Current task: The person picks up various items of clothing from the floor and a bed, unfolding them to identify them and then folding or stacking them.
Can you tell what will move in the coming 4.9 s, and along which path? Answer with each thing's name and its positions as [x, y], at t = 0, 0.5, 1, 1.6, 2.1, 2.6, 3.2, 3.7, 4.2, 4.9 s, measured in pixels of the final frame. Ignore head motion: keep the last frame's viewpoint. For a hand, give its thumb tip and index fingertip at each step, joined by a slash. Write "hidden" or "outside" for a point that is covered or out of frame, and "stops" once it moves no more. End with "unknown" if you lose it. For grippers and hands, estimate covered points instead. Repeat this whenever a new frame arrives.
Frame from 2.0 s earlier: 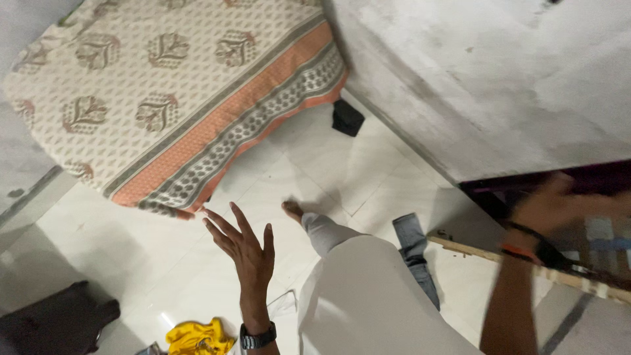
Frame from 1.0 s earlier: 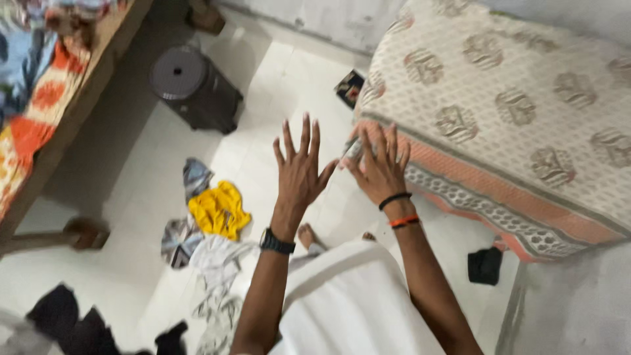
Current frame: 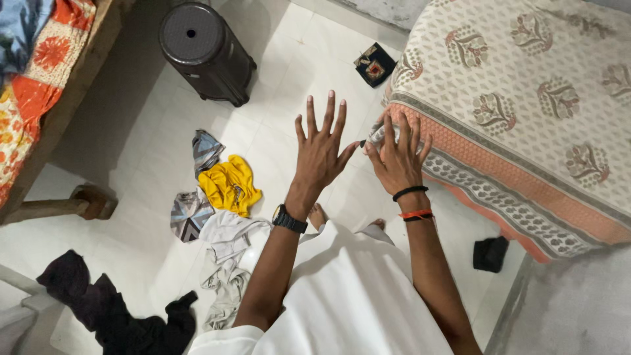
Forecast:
small dark grey garment: [489, 254] [489, 254] [489, 254] [489, 254] [489, 254] [489, 254] [489, 254] [472, 255] [476, 261] [529, 258]
left hand: [360, 142]/[344, 101] [423, 156]/[419, 114] [542, 208]/[568, 173] [612, 278]/outside [620, 290]/outside [535, 281]/[563, 273] [485, 257]/[502, 255] [478, 251]/[485, 242] [487, 259]/[480, 248] [498, 225]/[490, 220]
right hand: [366, 144]/[387, 115] [431, 160]/[454, 140] [543, 220]/[577, 214] [608, 293]/outside [608, 292]/[626, 303] [528, 279]/[543, 289] [482, 254]/[494, 259] [467, 256]/[465, 269] [472, 268]/[470, 274] [570, 298]/[554, 299]

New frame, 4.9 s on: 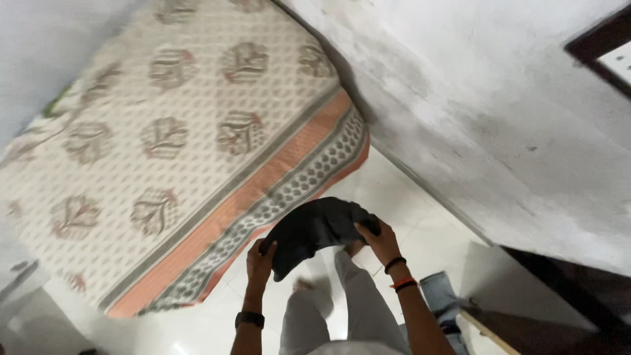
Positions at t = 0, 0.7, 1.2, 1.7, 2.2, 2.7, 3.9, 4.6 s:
small dark grey garment: [317, 227] outside outside outside outside outside outside outside
left hand: [276, 242]/[272, 243] outside outside outside outside outside outside outside
right hand: [357, 223]/[362, 227] outside/[170, 345] outside outside outside outside outside outside

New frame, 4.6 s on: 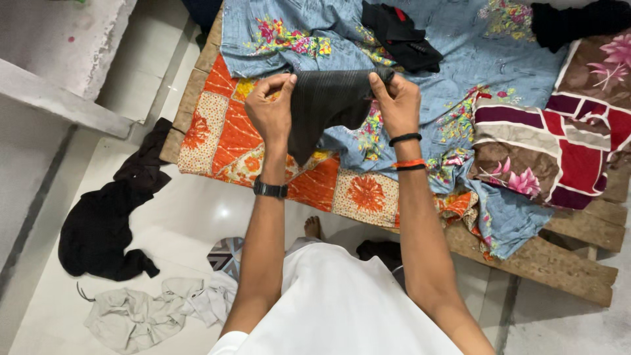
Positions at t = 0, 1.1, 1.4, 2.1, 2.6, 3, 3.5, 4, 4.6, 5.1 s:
left hand: [290, 77]/[287, 77] [271, 163]/[261, 149] [244, 207]/[227, 198] [156, 220]/[126, 220] [96, 211]/[69, 211] [42, 187]/[14, 187] [1, 182]/outside [30, 180]/outside [89, 163]/[66, 167] [133, 165]/[118, 168]
right hand: [372, 80]/[369, 83] [297, 142]/[291, 127] [257, 179]/[244, 167] [168, 196]/[154, 189] [127, 188]/[109, 180] [73, 173]/[54, 165] [35, 171]/[14, 160] [54, 184]/[31, 167] [124, 177]/[112, 162] [153, 175]/[148, 168]

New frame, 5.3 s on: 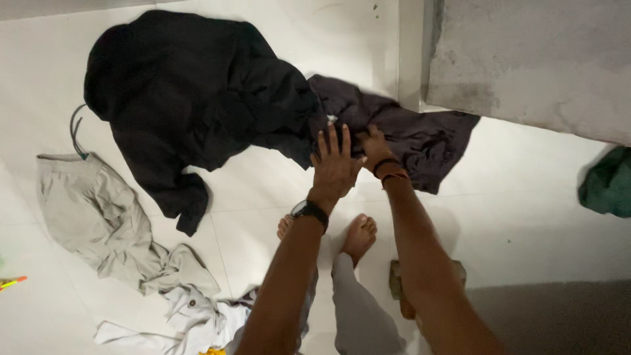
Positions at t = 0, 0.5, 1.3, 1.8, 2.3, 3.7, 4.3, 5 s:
dark purplish-brown garment: [394, 133] [368, 199] hidden hidden hidden hidden outside outside
left hand: [364, 161]/[344, 128] [363, 253]/[357, 195] unknown
right hand: [356, 154]/[356, 136] [383, 245]/[376, 234] outside outside outside unknown

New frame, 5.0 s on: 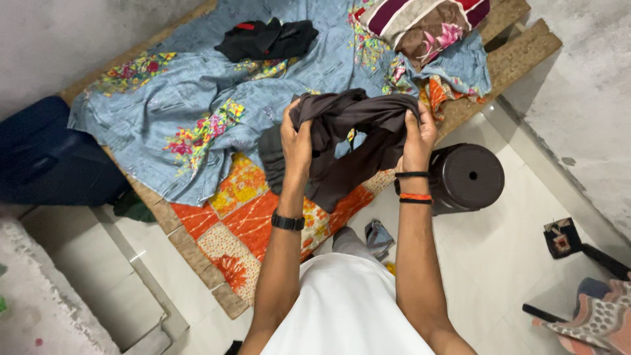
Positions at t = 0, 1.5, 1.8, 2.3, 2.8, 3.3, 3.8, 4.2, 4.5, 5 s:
dark purplish-brown garment: [357, 133] [344, 132] stops
left hand: [310, 112]/[304, 99] [370, 122]/[354, 95] [388, 132]/[377, 102] [421, 168]/[424, 136] [481, 228]/[501, 200] [511, 299]/[539, 280] [479, 330]/[510, 322] [448, 326]/[476, 326] [417, 311]/[439, 315] [382, 285]/[399, 282]
right hand: [409, 110]/[409, 100] [398, 120]/[415, 95] [413, 142]/[428, 117] [448, 188]/[473, 172] [496, 262]/[531, 260] [515, 330]/[550, 340] outside [443, 327]/[458, 346] [409, 307]/[421, 323] [372, 285]/[378, 305]

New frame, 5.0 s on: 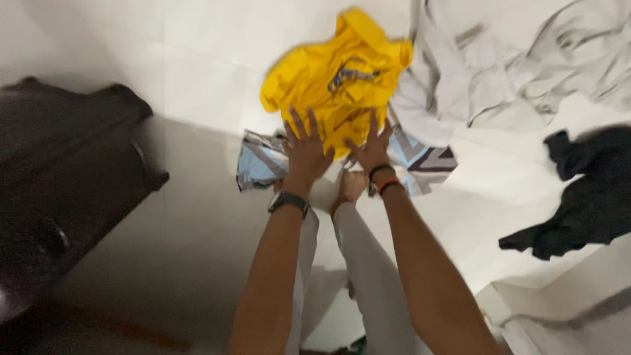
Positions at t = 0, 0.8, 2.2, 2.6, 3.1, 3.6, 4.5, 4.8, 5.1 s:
yellow printed T-shirt: [337, 84] [353, 147] hidden hidden hidden hidden hidden hidden hidden
left hand: [334, 149]/[307, 113] [313, 181]/[314, 168] unknown
right hand: [344, 143]/[376, 111] [398, 173]/[384, 168] unknown

